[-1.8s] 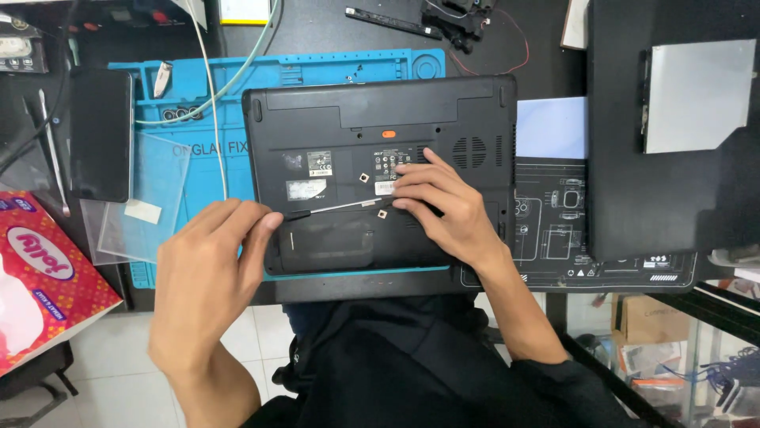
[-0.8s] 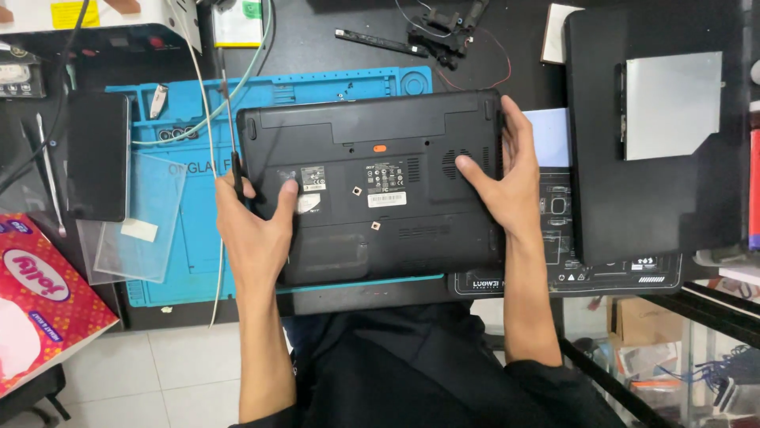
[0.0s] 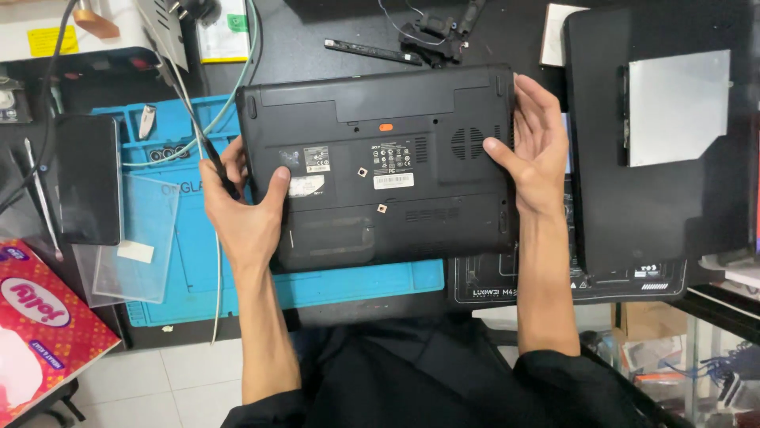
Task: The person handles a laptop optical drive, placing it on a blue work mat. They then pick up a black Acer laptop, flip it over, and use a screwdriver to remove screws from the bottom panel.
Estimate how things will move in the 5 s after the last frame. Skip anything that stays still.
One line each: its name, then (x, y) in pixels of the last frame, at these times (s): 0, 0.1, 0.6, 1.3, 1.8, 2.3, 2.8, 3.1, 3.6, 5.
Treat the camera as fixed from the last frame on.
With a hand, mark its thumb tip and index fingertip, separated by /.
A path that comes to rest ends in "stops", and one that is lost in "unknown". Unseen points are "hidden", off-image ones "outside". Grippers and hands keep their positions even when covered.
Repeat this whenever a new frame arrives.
black-handled screwdriver: (202, 137) (198, 142) (195, 218) (187, 266) hidden hidden hidden (214, 256) (215, 253) (350, 206)
left hand: (284, 172)/(242, 156) (268, 172)/(233, 160) (159, 241)/(155, 220) (158, 302)/(170, 264) (171, 295)/(178, 259) (183, 302)/(191, 264) (206, 277)/(175, 271) (173, 294)/(171, 279) (198, 276)/(155, 287) (321, 213)/(311, 208)
right hand: (482, 145)/(521, 77) (482, 143)/(516, 76) (345, 244)/(316, 180) (329, 270)/(295, 206) (327, 270)/(293, 208) (325, 271)/(294, 209) (328, 271)/(295, 208) (326, 271)/(294, 210) (327, 270)/(294, 210) (417, 192)/(407, 180)

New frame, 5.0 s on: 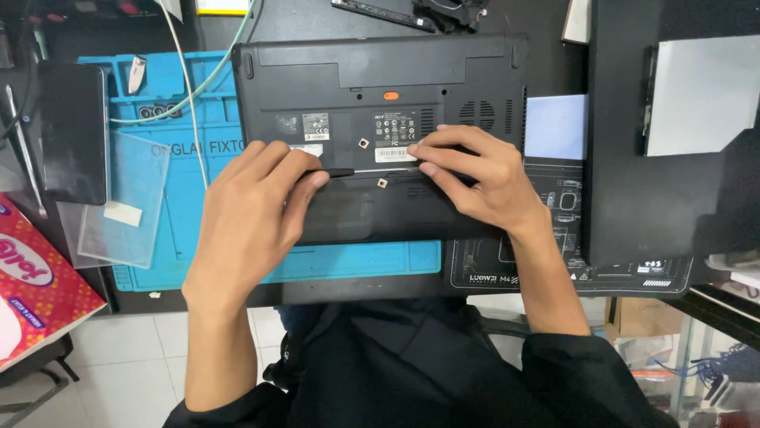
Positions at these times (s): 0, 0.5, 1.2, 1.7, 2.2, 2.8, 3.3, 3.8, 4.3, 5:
black-handled screwdriver: (354, 171) (414, 160) (434, 174) hidden hidden hidden hidden hidden hidden (495, 150)
left hand: (323, 177)/(313, 171) (385, 162)/(371, 156) (378, 193)/(405, 171) (476, 234)/(466, 228) (441, 217)/(434, 227) (464, 213)/(478, 177) (452, 202)/(464, 177) (443, 204)/(448, 190) (435, 185)/(447, 159) (421, 155)/(435, 140)
right hand: (427, 164)/(416, 149) (497, 158)/(493, 136) (461, 212)/(468, 159) (467, 207)/(477, 174) (467, 207)/(471, 171) (458, 201)/(472, 158) (455, 197)/(471, 154) (464, 206)/(468, 159) (463, 191)/(471, 174) (522, 145)/(519, 138)

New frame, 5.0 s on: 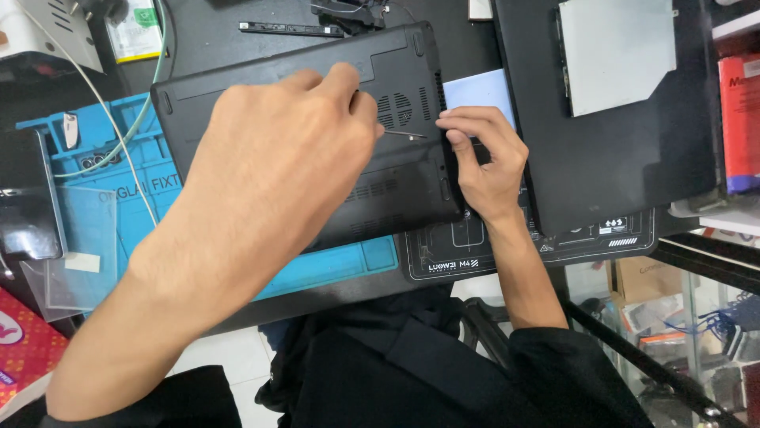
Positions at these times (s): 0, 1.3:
black-handled screwdriver: (386, 131) (177, 217)
left hand: (316, 148)/(322, 132) (181, 229)/(144, 233)
right hand: (450, 123)/(445, 118) (369, 209)/(354, 170)

